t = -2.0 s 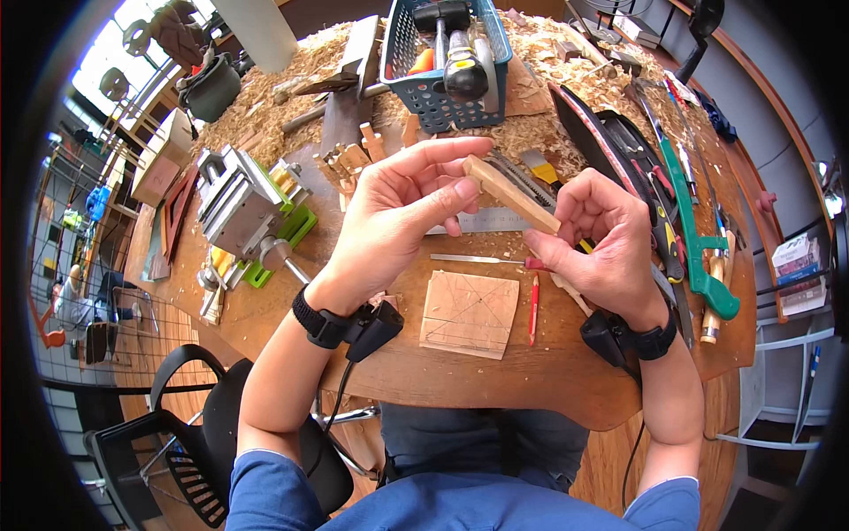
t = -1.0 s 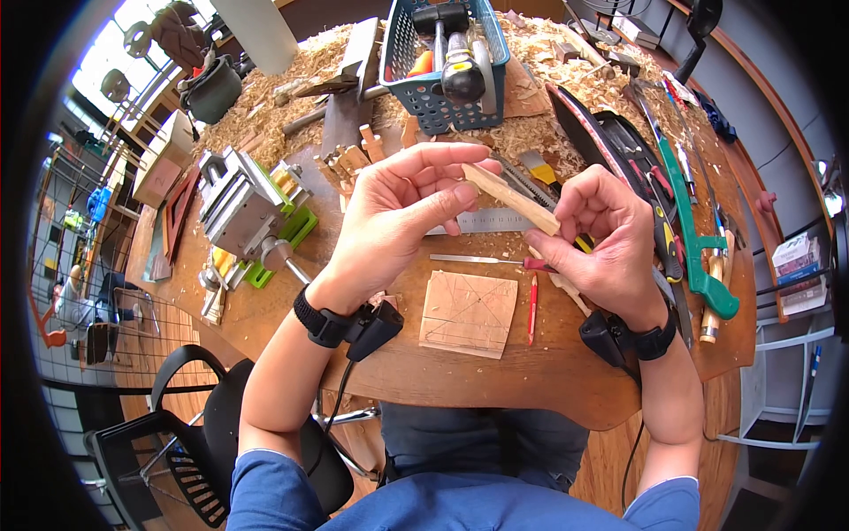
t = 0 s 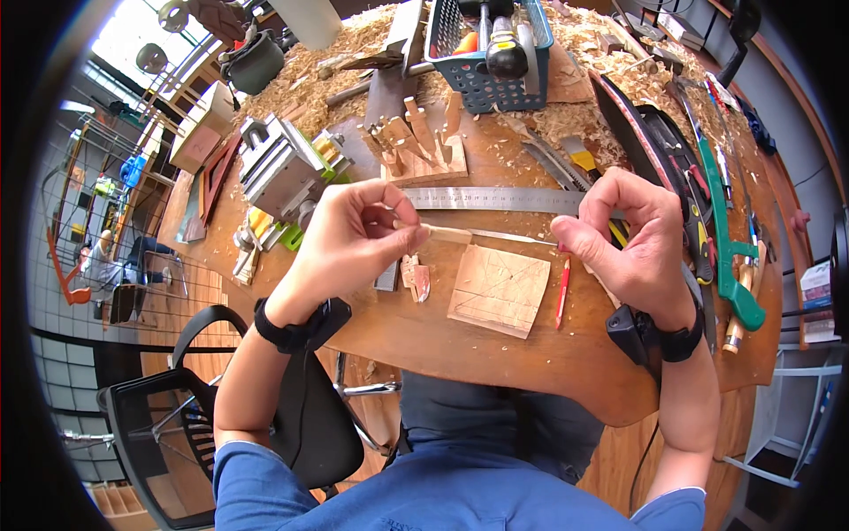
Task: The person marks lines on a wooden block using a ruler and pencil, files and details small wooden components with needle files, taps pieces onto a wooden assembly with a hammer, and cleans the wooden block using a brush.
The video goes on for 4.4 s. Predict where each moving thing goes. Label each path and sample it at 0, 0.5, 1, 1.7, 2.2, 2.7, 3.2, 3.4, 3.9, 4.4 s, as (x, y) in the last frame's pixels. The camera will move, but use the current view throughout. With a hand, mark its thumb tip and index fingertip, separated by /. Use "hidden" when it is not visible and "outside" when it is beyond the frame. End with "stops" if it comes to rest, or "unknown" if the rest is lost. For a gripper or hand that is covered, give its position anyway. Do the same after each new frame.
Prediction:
left hand: (419, 235)/(408, 231) (411, 280)/(413, 266) (421, 295)/(437, 286) (421, 298)/(423, 291) (406, 293)/(413, 289) (407, 289)/(405, 279) (389, 287)/(402, 274) (388, 290)/(400, 286) (411, 297)/(423, 290) (409, 296)/(420, 284)
right hand: (563, 231)/(591, 230) (584, 255)/(607, 258) (587, 312)/(610, 278) (621, 288)/(600, 264) (591, 228)/(605, 257) (635, 182)/(602, 253) (603, 195)/(601, 253) (591, 291)/(606, 206) (545, 341)/(579, 276) (551, 367)/(628, 263)

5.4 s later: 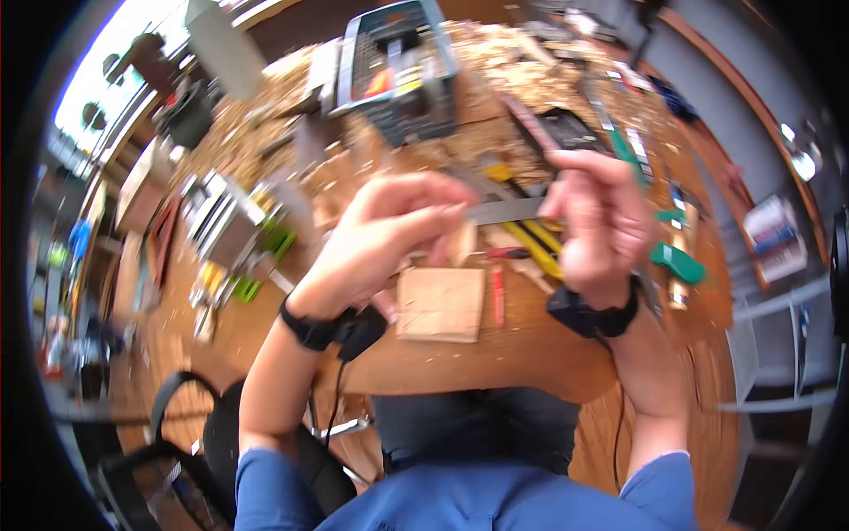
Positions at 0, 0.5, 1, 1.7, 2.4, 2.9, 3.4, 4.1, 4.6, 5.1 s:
small flat carved wooden piece: (462, 243) (477, 282) (460, 281) (470, 283) (435, 279) (439, 308) stops
needle file with red and black handle: hidden hidden hidden hidden (455, 211) (447, 253) (484, 207) (446, 234) (442, 240) (446, 242)
left hand: (456, 219)/(464, 202) (457, 276)/(439, 263) (441, 268)/(461, 252) (449, 277)/(448, 260) (423, 277)/(434, 272) (411, 257)/(421, 255) (431, 258)/(431, 245) (433, 295)/(426, 280) (435, 291)/(439, 283) (438, 295)/(434, 263)
right hand: (569, 177)/(556, 157) (634, 145)/(626, 150) (631, 201)/(630, 195) (626, 176)/(622, 174) (460, 207)/(447, 202) (458, 255)/(436, 248) (464, 209)/(473, 124) (421, 254)/(405, 207) (422, 263)/(405, 211) (423, 265)/(407, 224)

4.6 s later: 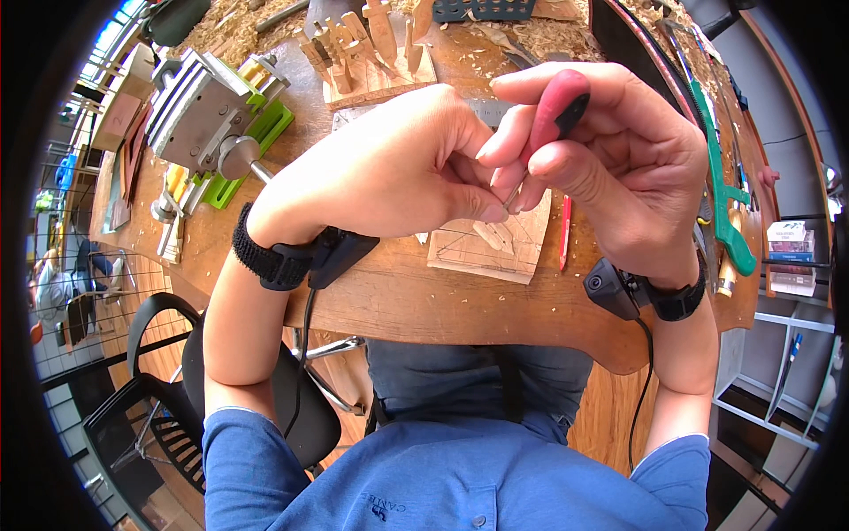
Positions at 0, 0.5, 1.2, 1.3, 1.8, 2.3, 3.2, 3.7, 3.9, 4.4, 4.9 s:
needle file with red and black handle: (545, 134) (546, 140) hidden hidden hidden hidden (578, 157) hidden hidden hidden hidden
left hand: (500, 210)/(507, 200) (499, 216)/(497, 170) (777, 253)/(663, 221) (732, 247)/(629, 187) (721, 251)/(665, 187) (709, 259)/(664, 190) (603, 139)/(604, 0) (556, 240)/(583, 178) (519, 196)/(567, 131) (475, 195)/(490, 169) (479, 191)/(480, 180)
right hand: (542, 161)/(505, 69) (541, 165)/(510, 90) (520, 189)/(512, 139) (510, 167)/(501, 120) (513, 159)/(513, 116) (532, 183)/(535, 148) (551, 175)/(567, 125) (575, 213)/(583, 197) (554, 236)/(567, 216) (518, 220)/(533, 216) (528, 239)/(539, 235)

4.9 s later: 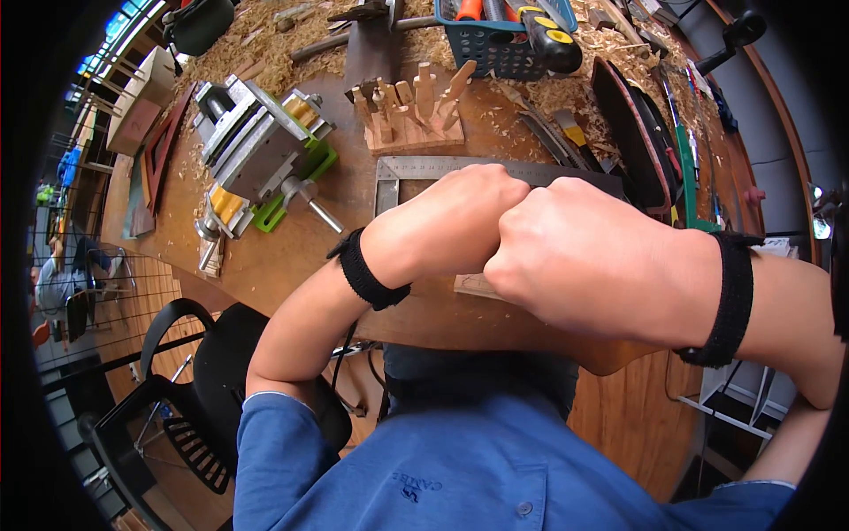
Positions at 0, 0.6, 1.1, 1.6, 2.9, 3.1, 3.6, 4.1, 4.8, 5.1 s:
needle file with red and black handle: hidden hidden (547, 263) (540, 251) (549, 245) (545, 246) (553, 241) (562, 238) (570, 226) (573, 221)
right hand: (535, 284)/(542, 280) (543, 276)/(539, 274) (522, 266)/(510, 244) (550, 245)/(519, 242) (526, 254)/(533, 236) (523, 260)/(533, 243) (530, 254)/(541, 243) (540, 249)/(545, 236) (545, 238)/(563, 231) (549, 230)/(568, 222)

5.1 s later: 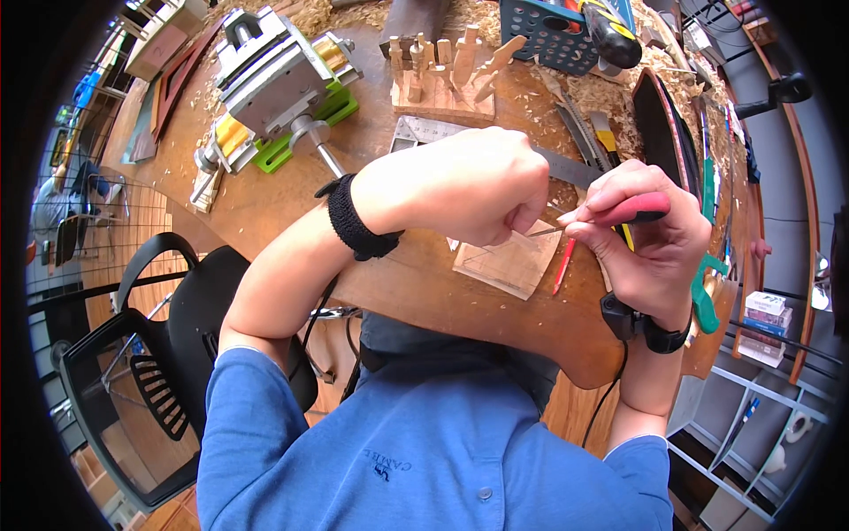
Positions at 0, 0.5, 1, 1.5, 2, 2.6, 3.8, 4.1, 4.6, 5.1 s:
small flat carved wooden piece: (519, 240) (519, 248) (517, 252) (513, 256) (511, 257) stops
needle file with red and black handle: (600, 219) (593, 223) (588, 229) (589, 233) (577, 242) (572, 241) (570, 242) (566, 249) (570, 241) (570, 241)
left hand: (499, 224)/(517, 220) (495, 231)/(510, 230) (491, 235)/(512, 237) (490, 234)/(510, 234) (491, 237)/(502, 230) (493, 240)/(497, 228) (497, 234)/(501, 239) stops
right hand: (572, 224)/(595, 219) (564, 229)/(592, 227) (562, 236)/(580, 230) (562, 237)/(581, 230) (551, 245)/(559, 236) (548, 244)/(556, 237) (546, 245)/(554, 240) stops

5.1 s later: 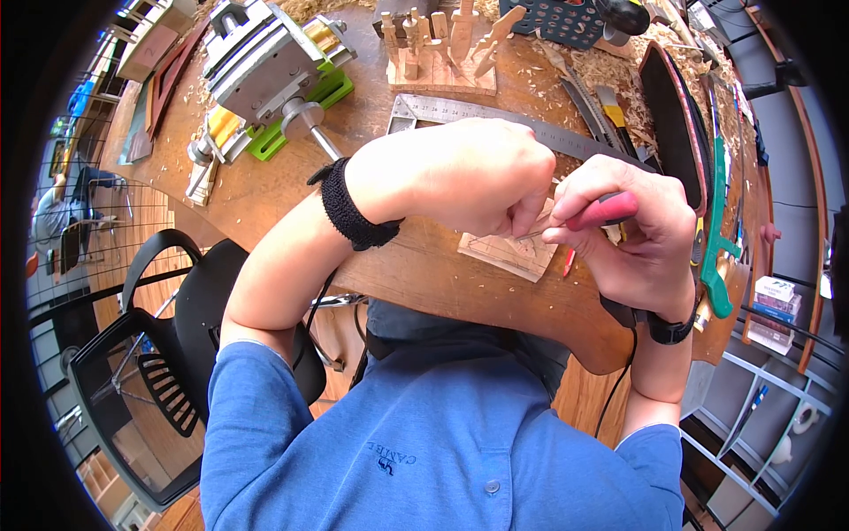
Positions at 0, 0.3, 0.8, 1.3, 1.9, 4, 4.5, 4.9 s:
small flat carved wooden piece: (521, 243) (521, 242) (521, 242) hidden hidden hidden (514, 238) (606, 53)
needle file with red and black handle: (581, 218) (581, 219) (578, 221) (579, 234) hidden hidden (558, 250) (653, 144)
left hand: (499, 214)/(506, 219) (499, 213)/(507, 219) (498, 213)/(507, 219) (521, 244)/(530, 220) (523, 261)/(539, 225) (738, 339)/(681, 279) (501, 206)/(541, 185) (596, 107)/(613, 27)

